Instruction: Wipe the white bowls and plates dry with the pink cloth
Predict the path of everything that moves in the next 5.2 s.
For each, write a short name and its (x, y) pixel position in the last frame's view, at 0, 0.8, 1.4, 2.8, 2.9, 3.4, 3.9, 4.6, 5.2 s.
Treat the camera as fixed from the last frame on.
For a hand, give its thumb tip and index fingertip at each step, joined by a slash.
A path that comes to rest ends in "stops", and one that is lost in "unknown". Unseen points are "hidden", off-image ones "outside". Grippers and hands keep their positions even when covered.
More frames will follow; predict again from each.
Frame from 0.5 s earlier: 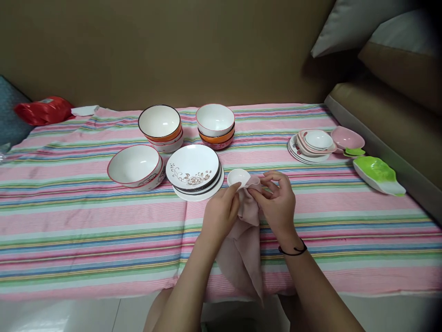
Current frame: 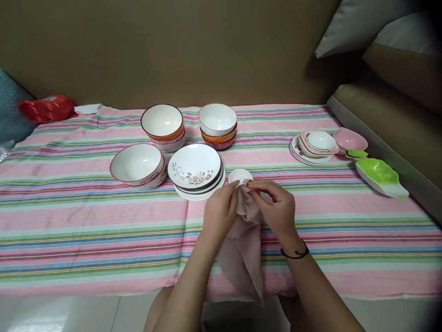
small white dish: hidden (241, 193) (245, 194) (250, 197) (251, 196) (246, 193) (248, 197) hidden hidden
left hand: (236, 193)/(240, 183) (237, 187)/(236, 180) (239, 188)/(242, 194) (246, 191)/(251, 182) (247, 192)/(250, 181) (237, 188)/(239, 182) (238, 193)/(243, 184) (233, 188)/(236, 178) (237, 191)/(241, 180)
right hand: (254, 189)/(249, 187) (253, 188)/(255, 201) (256, 186)/(254, 194) (252, 188)/(266, 201) (257, 186)/(271, 201) (258, 184)/(250, 188) (255, 190)/(247, 179) (256, 186)/(257, 185) (254, 187)/(252, 175)

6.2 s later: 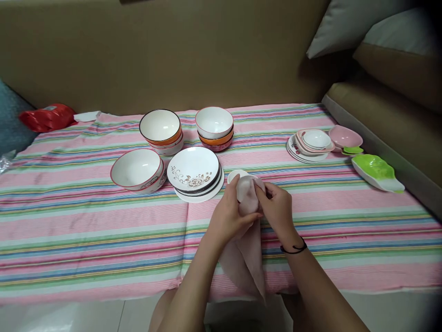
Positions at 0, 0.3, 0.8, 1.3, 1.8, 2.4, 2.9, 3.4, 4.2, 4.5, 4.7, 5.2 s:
left hand: (260, 214)/(239, 175) (251, 208)/(245, 179) (235, 189)/(236, 190) (235, 200)/(245, 190) (232, 197)/(245, 187) (235, 198)/(248, 185) (236, 200)/(252, 187) (236, 200)/(249, 183) (237, 199)/(250, 183) (236, 200)/(252, 186) (236, 199)/(249, 186) (233, 198)/(246, 189)
right hand: (256, 185)/(263, 199) (257, 183)/(264, 199) (257, 184)/(263, 197) (251, 188)/(253, 196) (251, 187)/(256, 197) stops

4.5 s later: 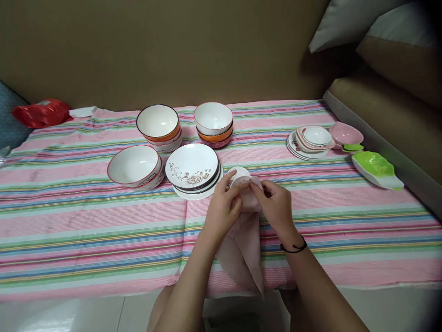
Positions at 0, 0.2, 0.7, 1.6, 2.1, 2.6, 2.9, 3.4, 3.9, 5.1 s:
left hand: (235, 197)/(251, 183) (235, 196)/(248, 183) (232, 195)/(245, 186) (233, 198)/(247, 181) (232, 198)/(247, 180) (234, 199)/(251, 189) (233, 198)/(250, 181) (233, 195)/(247, 180) (236, 190)/(240, 185) (236, 189)/(239, 188)
right hand: (252, 183)/(259, 197) (253, 184)/(258, 196) (253, 183)/(257, 195) (253, 184)/(258, 196) (254, 183)/(259, 196) (252, 183)/(257, 196) (251, 184)/(258, 197) (252, 184)/(259, 198) (243, 191)/(245, 199) (242, 192)/(248, 202)

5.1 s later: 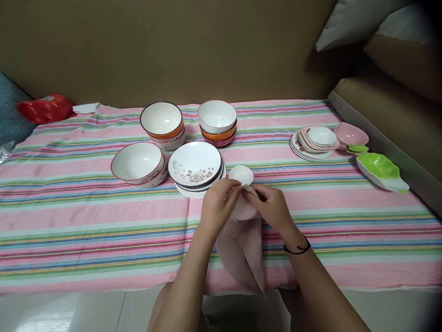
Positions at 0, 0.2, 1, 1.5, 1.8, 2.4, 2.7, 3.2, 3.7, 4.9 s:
left hand: (240, 188)/(242, 186) (239, 191)/(243, 186) (235, 191)/(243, 184) (237, 193)/(244, 182) (235, 193)/(242, 181) (236, 194)/(244, 181) (233, 194)/(242, 181) (231, 195)/(242, 179) (234, 191)/(241, 179) (241, 189)/(243, 190)

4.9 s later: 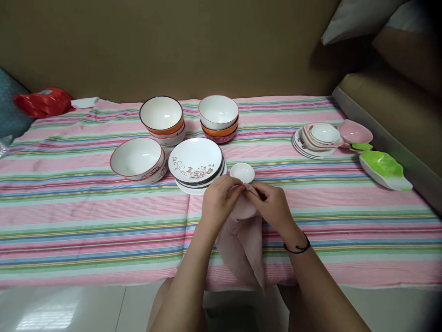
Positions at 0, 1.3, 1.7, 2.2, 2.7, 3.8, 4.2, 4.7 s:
pink cloth: (243, 234) (244, 234) (243, 233) (243, 233) (243, 232) (247, 226) (246, 223) (244, 227)
small white dish: hidden (245, 197) (242, 195) (243, 194) (244, 193) (258, 180) (262, 179) (255, 185)
left hand: (242, 186)/(244, 186) (249, 189)/(252, 185) (241, 183)/(246, 182) (243, 184)/(245, 183) (248, 191)/(248, 180) (247, 187)/(245, 174) (235, 178)/(234, 179) (240, 180)/(242, 187)
right hand: (246, 190)/(246, 195) (254, 185)/(248, 187) (250, 187)/(248, 175) (252, 187)/(243, 183) (258, 183)/(253, 182) (275, 174)/(273, 174) (278, 172)/(278, 172) (261, 179)/(257, 177)

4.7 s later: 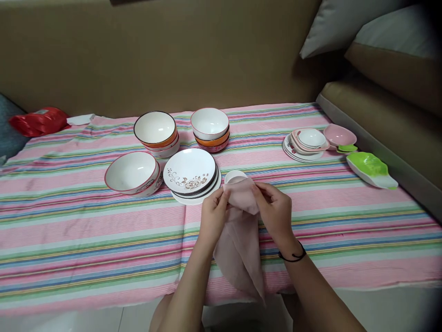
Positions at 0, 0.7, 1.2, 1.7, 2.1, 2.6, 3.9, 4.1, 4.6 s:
small white dish: (248, 193) (240, 201) (241, 193) (239, 194) (237, 196) (238, 197) hidden hidden (230, 191)
left hand: (233, 189)/(237, 196) (242, 194)/(244, 200) (233, 190)/(232, 185) (230, 190)/(235, 185) (238, 195)/(236, 188) (236, 196)/(237, 194) (231, 190)/(237, 202) (233, 189)/(236, 204) (226, 190)/(225, 184)
right hand: (253, 187)/(251, 185) (244, 190)/(242, 189) (253, 184)/(251, 181) (252, 187)/(247, 176) (245, 190)/(247, 178) (245, 191)/(246, 181) (242, 192)/(241, 194) (241, 192)/(243, 191) (245, 190)/(244, 182)

